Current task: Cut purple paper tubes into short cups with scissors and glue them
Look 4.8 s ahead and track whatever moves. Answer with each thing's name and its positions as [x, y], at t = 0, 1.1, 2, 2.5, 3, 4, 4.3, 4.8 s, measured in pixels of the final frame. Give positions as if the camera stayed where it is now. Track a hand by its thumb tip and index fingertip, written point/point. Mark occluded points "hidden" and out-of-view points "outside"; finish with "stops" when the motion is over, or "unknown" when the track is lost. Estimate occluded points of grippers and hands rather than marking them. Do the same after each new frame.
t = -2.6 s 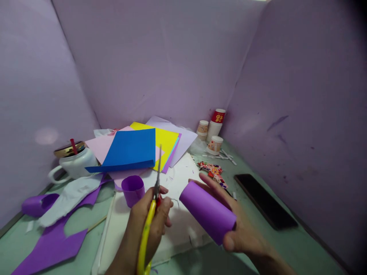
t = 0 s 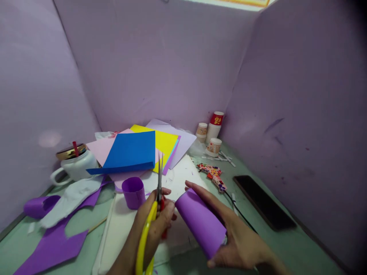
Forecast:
scissors with red and yellow handles: [158, 199] [161, 207] [156, 206] [156, 203] [157, 207] [160, 208] [161, 202] [160, 199]
purple paper tube: [201, 222] [193, 187] [178, 185] [198, 185] [198, 186] [205, 206] [199, 224] [195, 227]
left hand: [172, 201]/[168, 193] [174, 206]/[173, 203] [175, 208]/[167, 198] [174, 205]/[167, 198] [173, 207]/[168, 200] [173, 205]/[169, 197] [176, 202]/[174, 197] [176, 197]/[172, 196]
right hand: [207, 272]/[195, 186] [194, 204]/[195, 172] [185, 196]/[174, 175] [192, 199]/[193, 179] [192, 200]/[194, 181] [200, 231]/[199, 187] outside/[187, 200] [212, 253]/[181, 193]

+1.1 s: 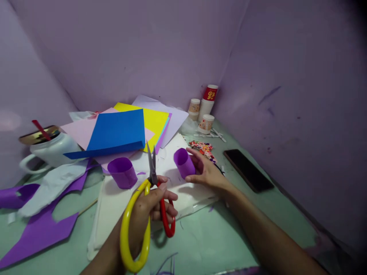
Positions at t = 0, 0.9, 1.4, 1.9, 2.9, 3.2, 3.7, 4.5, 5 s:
scissors with red and yellow handles: [153, 185] [146, 184] [147, 182] [148, 185] [151, 186] [151, 180] [150, 177] [143, 177] [147, 180]
purple paper tube: [185, 163] [170, 162] [190, 161] [190, 162] [197, 179] [190, 196] [187, 200] [184, 193] [195, 174]
left hand: [166, 182]/[164, 180] [166, 184]/[158, 176] [165, 182]/[159, 176] [165, 184]/[160, 177] [165, 181]/[160, 174] [167, 178]/[165, 174] [167, 174]/[164, 173] [162, 175]/[156, 170] [158, 177]/[154, 171]
right hand: [186, 179]/[187, 149] [177, 172]/[165, 154] [184, 174]/[185, 157] [184, 176]/[186, 158] [192, 202]/[191, 162] [183, 242]/[178, 175] [204, 221]/[173, 169] [195, 238]/[175, 163] [209, 192]/[185, 156]

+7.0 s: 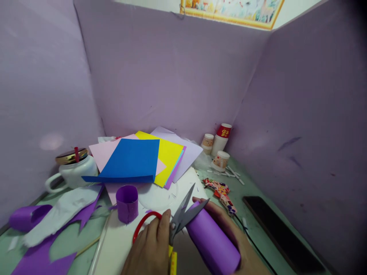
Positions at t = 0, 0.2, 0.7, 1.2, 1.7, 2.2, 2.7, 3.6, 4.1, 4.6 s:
scissors with red and yellow handles: [173, 227] [172, 227] [171, 227] [168, 225] [171, 227] [170, 226] [161, 226] [171, 228] [178, 227] hidden
purple paper tube: [212, 241] [211, 240] [210, 239] [210, 237] [209, 241] [208, 240] [207, 234] [212, 236] [233, 257] [226, 235]
left hand: [155, 238]/[169, 211] [152, 237]/[167, 211] [150, 237]/[167, 213] [151, 238]/[164, 211] [150, 235]/[166, 210] [148, 239]/[165, 213] [159, 231]/[165, 218] [184, 226]/[185, 226] [183, 249]/[187, 242] unknown
right hand: outside/[198, 203] outside/[198, 202] outside/[200, 200] outside/[202, 199] [200, 271]/[198, 198] outside/[200, 200] outside/[201, 198] outside/[204, 203] outside/[207, 223] [203, 260]/[208, 205]

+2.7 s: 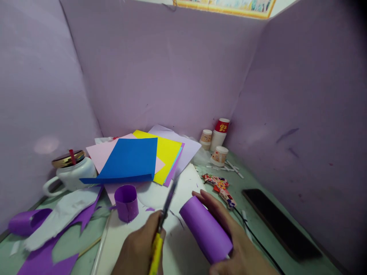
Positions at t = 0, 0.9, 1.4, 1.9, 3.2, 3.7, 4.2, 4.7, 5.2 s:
scissors with red and yellow handles: [161, 224] [169, 224] [176, 223] hidden hidden [89, 213] [146, 202] [140, 208] [138, 210]
purple paper tube: [206, 229] [209, 230] [229, 250] [223, 229] [187, 176] stops
purple paper tube with a seam: [126, 203] [126, 203] [126, 203] [126, 203] [126, 203] [124, 207] [189, 212] [187, 213] [180, 226]
left hand: [159, 228]/[165, 216] [184, 222]/[185, 223] [184, 245]/[187, 237] unknown
right hand: outside/[200, 193] outside/[202, 199] outside/[206, 219] [202, 254]/[206, 201] unknown

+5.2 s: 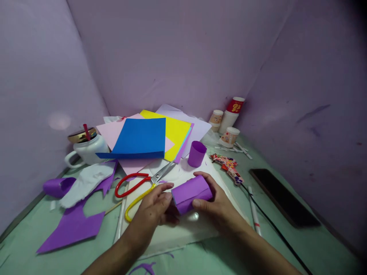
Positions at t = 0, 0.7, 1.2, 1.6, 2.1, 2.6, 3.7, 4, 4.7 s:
purple paper tube with a seam: [192, 195] [185, 191] [190, 198] [190, 203] [189, 204] [191, 198] [185, 195] [185, 197] [191, 208]
left hand: [174, 192]/[173, 185] [172, 190]/[176, 187] [179, 194]/[177, 188] [180, 195]/[182, 195] [186, 208]/[179, 194] [173, 189]/[174, 182] [169, 188]/[172, 181] [169, 187]/[172, 182] [177, 194]/[181, 189]
right hand: [192, 203]/[195, 176] [203, 189]/[203, 171] [200, 196]/[202, 210] [191, 201]/[195, 217] [183, 212]/[183, 215] [188, 198]/[190, 213] [210, 180]/[202, 202] [207, 183]/[203, 180] [199, 204]/[188, 198]

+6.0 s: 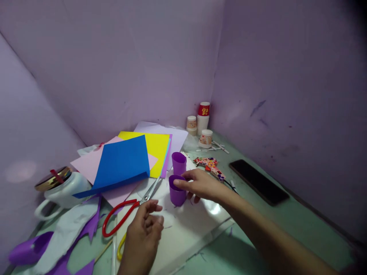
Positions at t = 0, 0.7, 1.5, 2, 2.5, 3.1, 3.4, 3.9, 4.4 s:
purple paper tube: [179, 163] [187, 165] [190, 186] [190, 186] [190, 186] [193, 174] [188, 168] stops
purple paper tube with a seam: [178, 190] [175, 189] [173, 194] [172, 193] [173, 194] [167, 191] [168, 191] [190, 205] [189, 206]
left hand: [165, 213]/[157, 204] [185, 195]/[172, 181] [179, 204]/[170, 185] [180, 202]/[168, 185] [181, 201]/[170, 185] [177, 198]/[165, 186] [177, 198]/[166, 188] [194, 221]/[189, 201] [187, 218]/[180, 193]
right hand: [174, 182]/[178, 189] [184, 180]/[180, 163] [186, 205]/[184, 185] [187, 205]/[184, 184] [187, 204]/[183, 184] [186, 190]/[188, 172] [186, 183]/[188, 162] [198, 223]/[190, 190] [197, 220]/[184, 213]

